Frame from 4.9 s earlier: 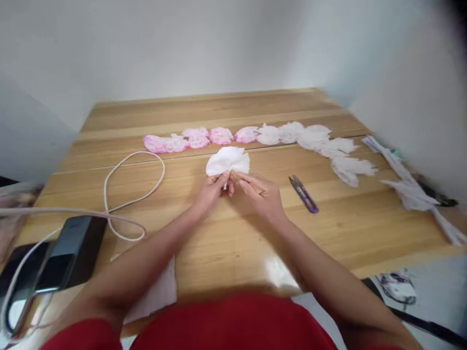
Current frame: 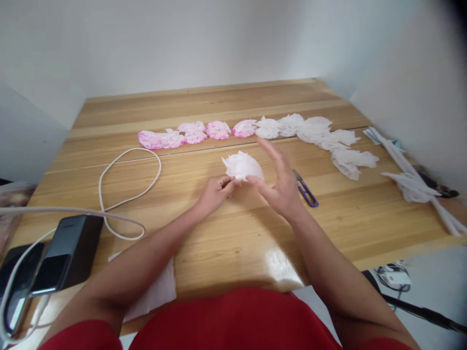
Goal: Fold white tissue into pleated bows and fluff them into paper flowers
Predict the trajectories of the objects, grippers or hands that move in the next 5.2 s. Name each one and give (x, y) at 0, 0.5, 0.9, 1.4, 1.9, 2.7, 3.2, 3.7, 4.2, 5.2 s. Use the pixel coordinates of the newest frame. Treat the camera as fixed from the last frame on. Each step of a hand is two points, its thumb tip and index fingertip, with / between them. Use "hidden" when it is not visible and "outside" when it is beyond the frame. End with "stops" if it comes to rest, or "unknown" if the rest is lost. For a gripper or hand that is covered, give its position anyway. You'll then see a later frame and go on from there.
white tissue paper flower: (242, 167) (242, 175) (249, 182) (234, 160) (230, 157) (242, 183) (246, 185) (245, 185) (249, 174) (240, 168)
left hand: (240, 181)/(232, 193) (243, 192)/(237, 200) (245, 195)/(237, 204) (233, 171)/(232, 182) (228, 167)/(231, 175) unknown
right hand: (250, 177)/(260, 139) (246, 181)/(246, 185) (251, 171)/(251, 174) (266, 158)/(254, 168) (259, 162)/(255, 173) (235, 191)/(231, 182) (234, 195)/(233, 178) (234, 194)/(235, 173) (238, 181)/(229, 175) (232, 182)/(235, 192)

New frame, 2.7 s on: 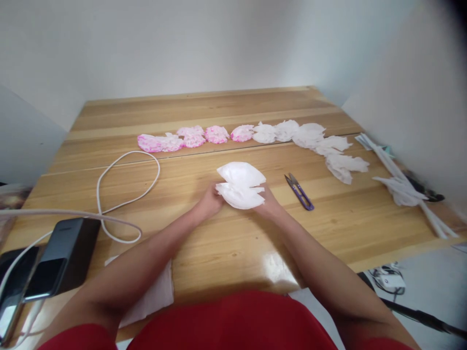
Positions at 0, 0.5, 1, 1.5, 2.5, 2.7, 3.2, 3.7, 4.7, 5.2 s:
white tissue paper flower: (240, 186) (244, 188) (243, 188) (247, 177) (237, 171) (239, 173) (246, 179) (247, 180) (251, 182) (254, 185)
right hand: (233, 194)/(229, 185) (232, 198)/(231, 181) (232, 197)/(233, 176) (236, 184)/(227, 178) (230, 185)/(233, 194) (230, 188)/(232, 193) (228, 190)/(225, 181) (229, 186)/(228, 178) (236, 183)/(236, 176) (244, 175)/(242, 168)

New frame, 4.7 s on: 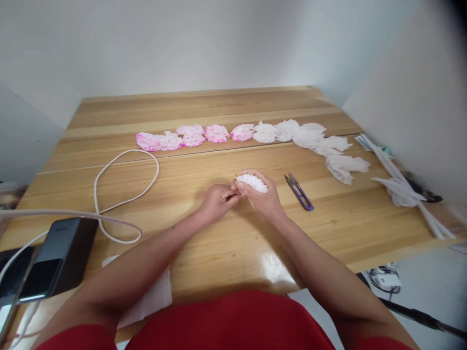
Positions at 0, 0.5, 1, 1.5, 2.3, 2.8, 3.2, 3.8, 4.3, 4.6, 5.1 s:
white tissue paper flower: (252, 183) (254, 185) (254, 194) (259, 196) (242, 169) (243, 173) (238, 169) (241, 168) (243, 173) (242, 174) (236, 177)
left hand: (242, 194)/(233, 206) (246, 198)/(233, 207) (248, 202)/(241, 210) (251, 205)/(249, 210) (239, 184)/(240, 194) (233, 184)/(225, 197) (232, 185)/(227, 195) (234, 181)/(232, 175) (232, 183)/(231, 179) (234, 182)/(232, 175) (229, 186)/(230, 175)
right hand: (236, 183)/(237, 176) (245, 176)/(243, 168) (265, 168)/(251, 172) (291, 163)/(255, 184) (267, 160)/(253, 151) (234, 189)/(227, 188) (237, 179)/(237, 171) (237, 179)/(237, 169) (236, 182)/(238, 176) (239, 182)/(241, 182) (241, 184)/(239, 176)

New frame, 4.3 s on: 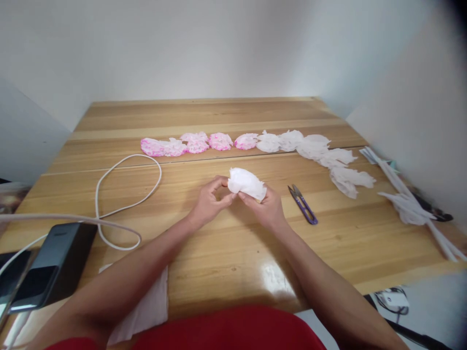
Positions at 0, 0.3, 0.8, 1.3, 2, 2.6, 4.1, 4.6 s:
white tissue paper flower: (246, 184) (245, 184) (239, 187) (239, 181) (238, 181) (238, 189) (235, 182) (231, 178)
left hand: (235, 193)/(234, 189) (237, 193)/(235, 185) (231, 195)/(233, 185) (236, 191)/(233, 180) (236, 189)/(232, 185) (237, 194)/(234, 190) (232, 197)/(235, 199) (232, 191)/(233, 198)
right hand: (239, 193)/(240, 187) (242, 193)/(244, 192) (244, 195)/(242, 187) (243, 190)/(240, 186) (239, 194)/(237, 188) (243, 193)/(242, 179) (239, 198)/(241, 209) (240, 198)/(241, 208)

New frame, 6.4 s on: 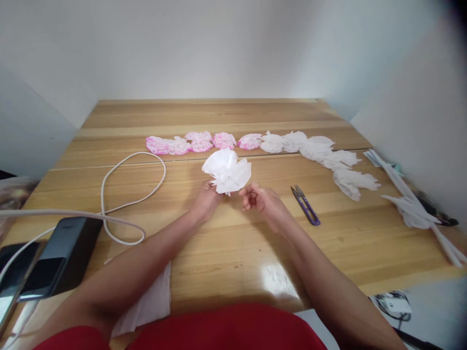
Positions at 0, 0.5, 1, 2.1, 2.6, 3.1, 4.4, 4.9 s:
white tissue paper flower: (227, 171) (237, 180) (238, 183) (237, 177) (237, 180) (239, 184) (230, 178) (235, 177)
left hand: (231, 185)/(231, 186) (235, 191)/(238, 196) (234, 195)/(239, 201) (243, 191)/(242, 203) (241, 191)/(236, 198) (242, 194)/(238, 201) (237, 187)/(235, 190) (242, 190)/(239, 193)
right hand: (251, 183)/(240, 195) (241, 195)/(240, 201) (243, 199)/(245, 208) (254, 184)/(254, 180) (254, 183)/(252, 181) (257, 182)/(255, 179) (248, 189)/(250, 168) (261, 180)/(265, 164)

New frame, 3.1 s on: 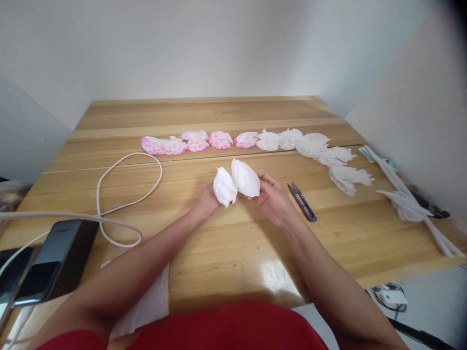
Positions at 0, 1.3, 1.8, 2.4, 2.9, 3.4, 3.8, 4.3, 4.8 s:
white tissue paper flower: (236, 183) (227, 176) (232, 175) (231, 182) (237, 187) (242, 191) (240, 186) stops
left hand: (239, 192)/(235, 200) (234, 186)/(232, 188) (238, 189)/(236, 192) (237, 190)/(233, 189) (238, 197)/(239, 195) (235, 198)/(237, 204) (232, 193)/(239, 196) stops
right hand: (253, 180)/(251, 177) (245, 187)/(247, 167) (257, 177)/(261, 161) (248, 196)/(247, 182) (247, 193)/(239, 190) (249, 190)/(243, 191) (261, 187)/(254, 185) (249, 191)/(245, 192) (253, 185)/(251, 187)

